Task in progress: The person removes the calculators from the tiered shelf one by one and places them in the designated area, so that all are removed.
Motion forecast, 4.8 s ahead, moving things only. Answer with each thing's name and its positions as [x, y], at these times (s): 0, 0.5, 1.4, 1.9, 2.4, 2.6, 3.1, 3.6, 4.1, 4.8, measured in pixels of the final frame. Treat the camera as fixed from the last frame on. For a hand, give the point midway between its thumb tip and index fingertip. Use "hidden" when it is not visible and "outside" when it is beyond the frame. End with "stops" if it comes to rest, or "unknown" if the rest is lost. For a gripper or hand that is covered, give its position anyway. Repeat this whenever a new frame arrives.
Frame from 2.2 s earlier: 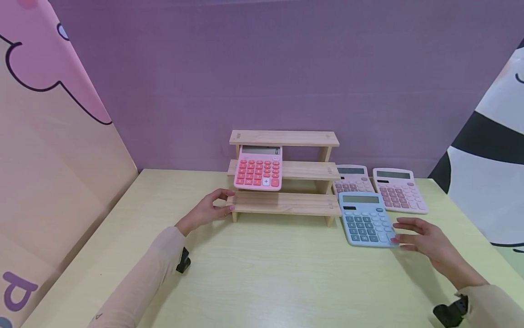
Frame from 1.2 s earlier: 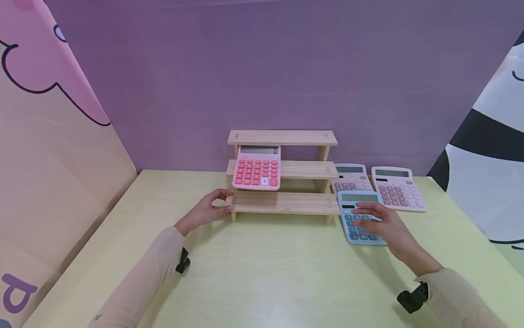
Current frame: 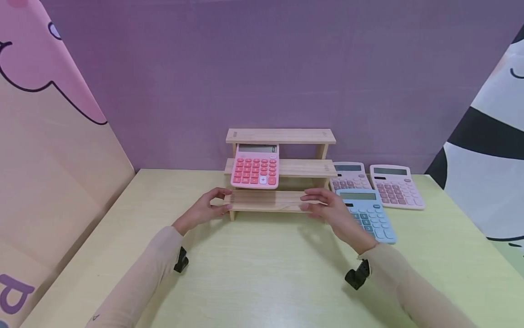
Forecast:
right hand: [313, 197] [295, 191] [285, 180] [285, 179] [286, 178] [286, 178] [287, 180] [287, 182] [288, 183] [294, 183]

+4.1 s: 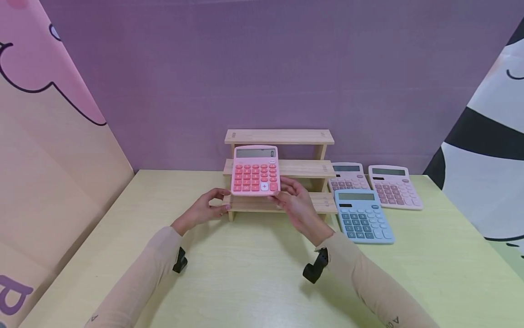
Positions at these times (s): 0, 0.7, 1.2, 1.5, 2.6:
pink calculator with coral-pink keys: [255, 170] [261, 171] [270, 173] [277, 176] [300, 180]
right hand: [286, 183] [292, 184] [302, 187] [309, 189] [331, 195]

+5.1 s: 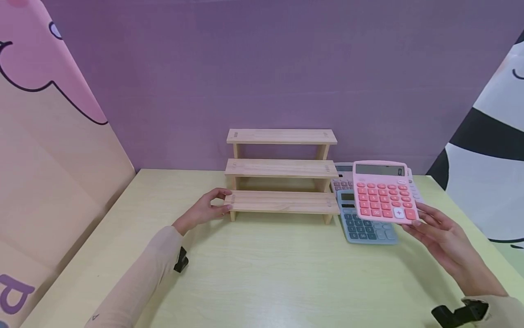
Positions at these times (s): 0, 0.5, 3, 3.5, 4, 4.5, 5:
pink calculator with coral-pink keys: [384, 192] [395, 200] hidden [419, 221] stops
right hand: [419, 209] [430, 217] unknown

